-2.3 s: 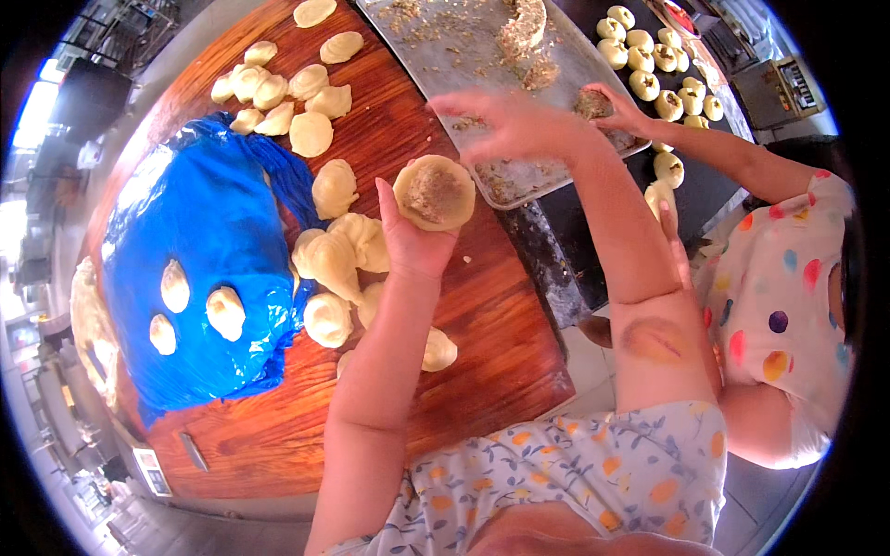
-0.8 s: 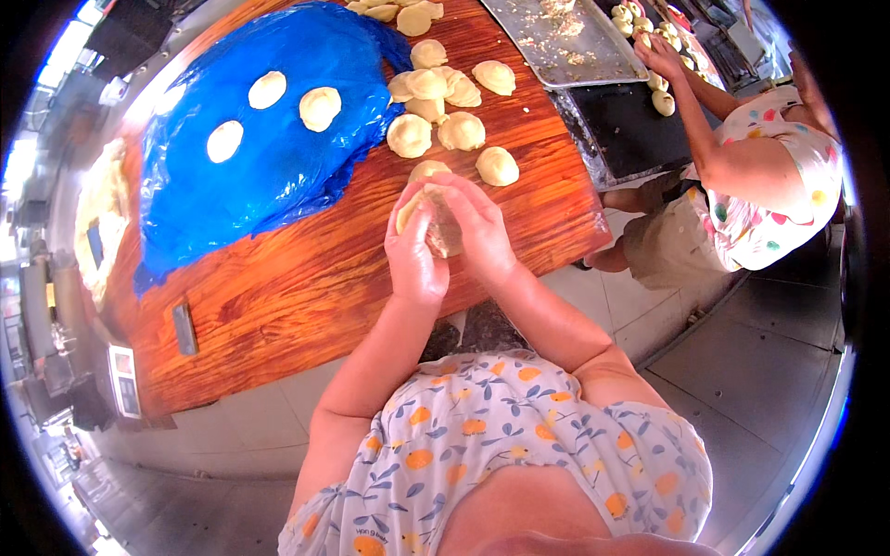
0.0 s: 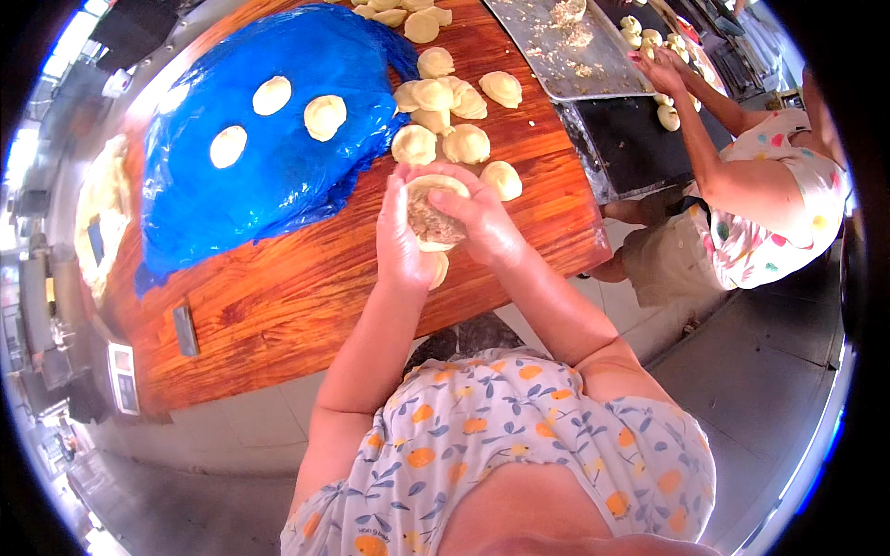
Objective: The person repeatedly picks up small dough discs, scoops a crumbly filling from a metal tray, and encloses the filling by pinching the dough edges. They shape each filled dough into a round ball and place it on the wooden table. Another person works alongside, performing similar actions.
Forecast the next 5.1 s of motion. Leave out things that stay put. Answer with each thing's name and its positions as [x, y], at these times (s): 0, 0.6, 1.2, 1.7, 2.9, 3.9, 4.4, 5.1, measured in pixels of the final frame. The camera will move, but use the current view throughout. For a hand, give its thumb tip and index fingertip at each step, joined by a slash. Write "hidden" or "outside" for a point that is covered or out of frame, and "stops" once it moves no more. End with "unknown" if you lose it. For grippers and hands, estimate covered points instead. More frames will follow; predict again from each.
filled dough bun: [435, 211] [446, 199] [438, 210] [441, 212] [447, 216] [468, 201] [494, 180] [516, 195]
left hand: [391, 186]/[405, 167] [422, 190]/[419, 171] [403, 187]/[406, 166] [427, 202]/[424, 183] [431, 201]/[437, 185] [453, 182]/[446, 167] [487, 163]/[477, 150] [532, 188]/[522, 174]
right hand: [437, 187]/[426, 165] [450, 197]/[449, 164] [445, 178]/[424, 167] [452, 203]/[442, 182] [454, 206]/[457, 172] [482, 189]/[482, 155] [507, 169]/[496, 149] [514, 238]/[508, 149]

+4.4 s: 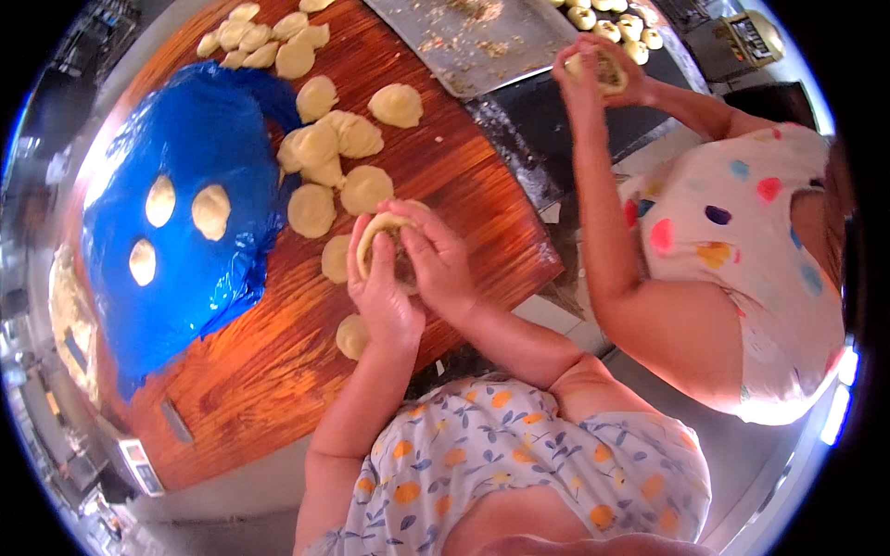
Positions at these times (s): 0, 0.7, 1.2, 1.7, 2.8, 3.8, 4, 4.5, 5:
filled dough bun: [389, 250] [416, 266] [426, 278] [425, 280] [421, 265] [417, 274] [429, 261] [431, 255] [422, 265]
left hand: [374, 238]/[366, 215] [433, 256]/[423, 232] [418, 238]/[429, 225] [424, 247]/[412, 209] [417, 260]/[398, 206] [354, 224]/[410, 207] [341, 246]/[391, 194] [393, 242]/[403, 200] [387, 250]/[399, 211]
right hand: [402, 232]/[385, 209] [426, 314]/[394, 213] [417, 302]/[402, 225] [416, 304]/[404, 228] [411, 300]/[406, 213] [402, 299]/[395, 231] [408, 291]/[416, 220] [410, 290]/[422, 217] [398, 298]/[412, 228]

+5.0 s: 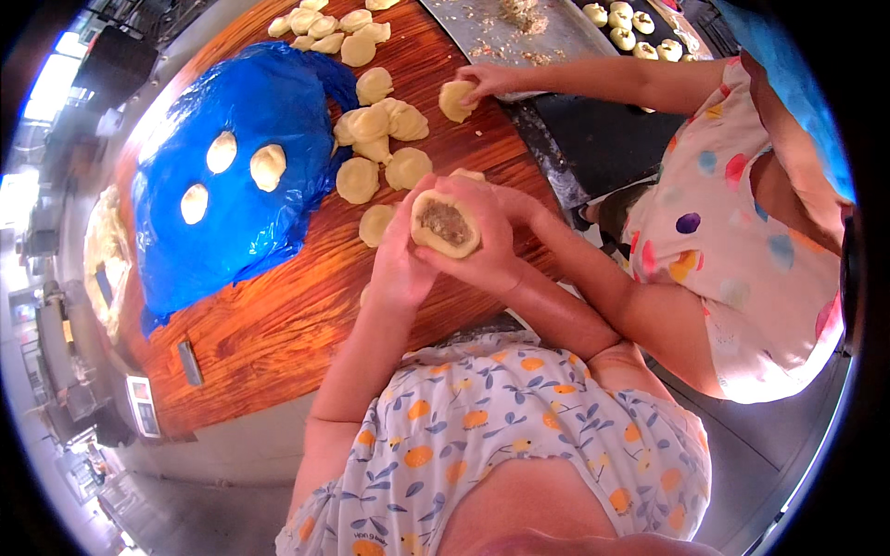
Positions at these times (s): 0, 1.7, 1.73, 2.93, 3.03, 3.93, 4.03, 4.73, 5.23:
filled dough bun: [445, 224] [412, 254] [413, 251] [400, 250] [403, 255] [408, 257] [405, 258] [398, 249] [405, 254]
left hand: [416, 205]/[432, 179] [358, 219]/[422, 191] [363, 216]/[428, 190] [354, 222]/[404, 191] [358, 216]/[408, 191] [345, 217]/[404, 185] [347, 209]/[411, 179] [339, 215]/[397, 182] [339, 196]/[412, 170]
right hand: [420, 250]/[439, 189] [403, 281]/[388, 219] [405, 277]/[387, 214] [389, 277]/[384, 229] [394, 278]/[380, 228] [395, 268]/[373, 221] [391, 262]/[378, 236] [389, 274]/[378, 217] [393, 248]/[376, 230]

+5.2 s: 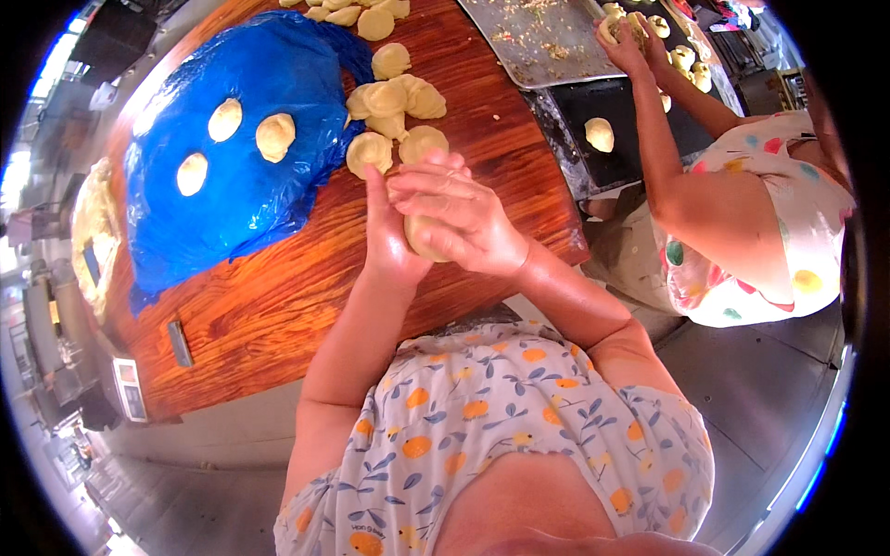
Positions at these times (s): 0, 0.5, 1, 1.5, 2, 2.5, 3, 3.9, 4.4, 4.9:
filled dough bun: [432, 232] [433, 217] [461, 177] [467, 179] [447, 189] [487, 175] [509, 163] hidden hidden hidden
left hand: [362, 167]/[442, 147] [356, 182]/[429, 156] [358, 173]/[419, 130] [447, 138]/[466, 137] [386, 150]/[450, 128] [370, 142]/[431, 126] [424, 121]/[464, 125] [345, 255]/[345, 256] [347, 248]/[342, 249] [337, 87]/[331, 84]
right hand: [424, 225]/[406, 205] [439, 185]/[417, 170] [477, 146]/[449, 131] [477, 148]/[454, 146] [442, 186]/[439, 144] [499, 131]/[471, 137] [520, 128]/[495, 130] [562, 136]/[560, 125] [448, 237]/[441, 225] [449, 245]/[443, 230]

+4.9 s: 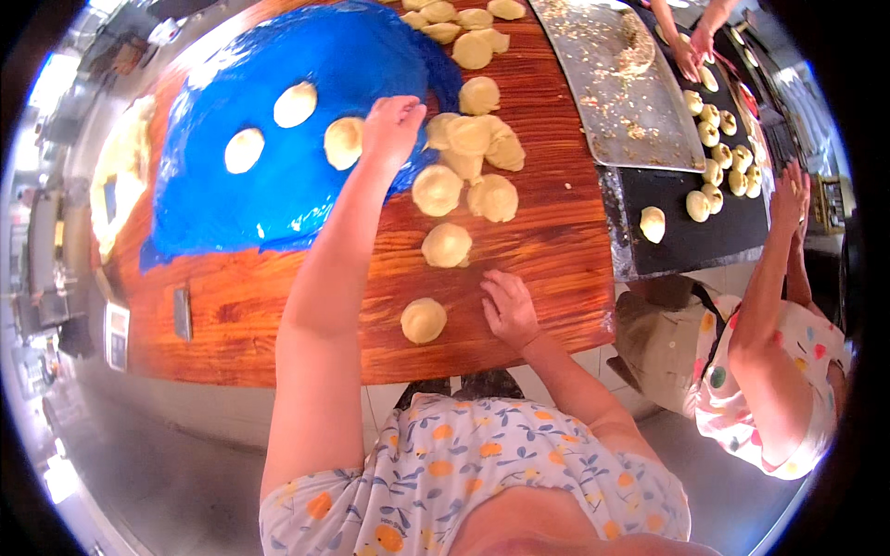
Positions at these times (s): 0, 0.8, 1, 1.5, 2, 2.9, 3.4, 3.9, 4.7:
pale dough disc: [469, 135] [469, 135] [469, 135] [467, 138] [376, 261] [365, 302] [364, 300] [370, 299] [353, 296]
left hand: [422, 107]/[415, 101] [452, 67]/[436, 61] [465, 74]/[463, 70] [475, 139]/[465, 121] [380, 249]/[381, 237] [386, 248]/[346, 225] [377, 269]/[349, 240] [376, 233]/[337, 222] [343, 295]/[334, 300]
right hand: [489, 299]/[487, 284] [486, 308]/[484, 289] [487, 308]/[486, 291] [486, 308]/[483, 292] [490, 300]/[487, 287] [492, 296]/[487, 283] [491, 296]/[486, 284] [495, 298]/[490, 284] [380, 328]/[369, 313]

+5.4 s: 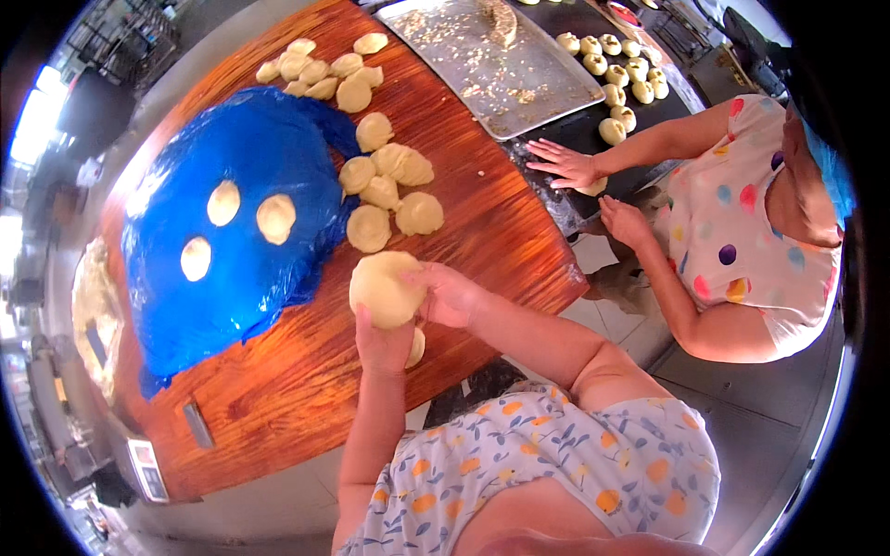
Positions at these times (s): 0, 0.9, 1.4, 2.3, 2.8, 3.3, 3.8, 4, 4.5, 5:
pale dough disc: [387, 289] [408, 232] [423, 213] [426, 80] [438, 98] [465, 94] [481, 91] [490, 90] [507, 89] [485, 103]
lump of crumbly filling: hidden [504, 35] [493, 37] [437, 72] [438, 94] [465, 91] [482, 98] [492, 91] [512, 90] [484, 102]
left hand: [359, 304]/[376, 268] [392, 229]/[392, 225] [408, 210]/[406, 206] [397, 72]/[422, 63] [402, 88]/[428, 82] [436, 79]/[459, 74] [469, 78]/[465, 76] [460, 70]/[479, 67] [495, 92]/[496, 96] [461, 86]/[480, 85]
right hand: [404, 270]/[382, 264] [482, 35]/[517, 41] [479, 39]/[506, 41] [440, 80]/[436, 57] [474, 73]/[475, 52] [485, 74]/[462, 78] [489, 82]/[485, 76] [506, 77]/[496, 71] [524, 79]/[516, 73] [491, 76]/[482, 79]

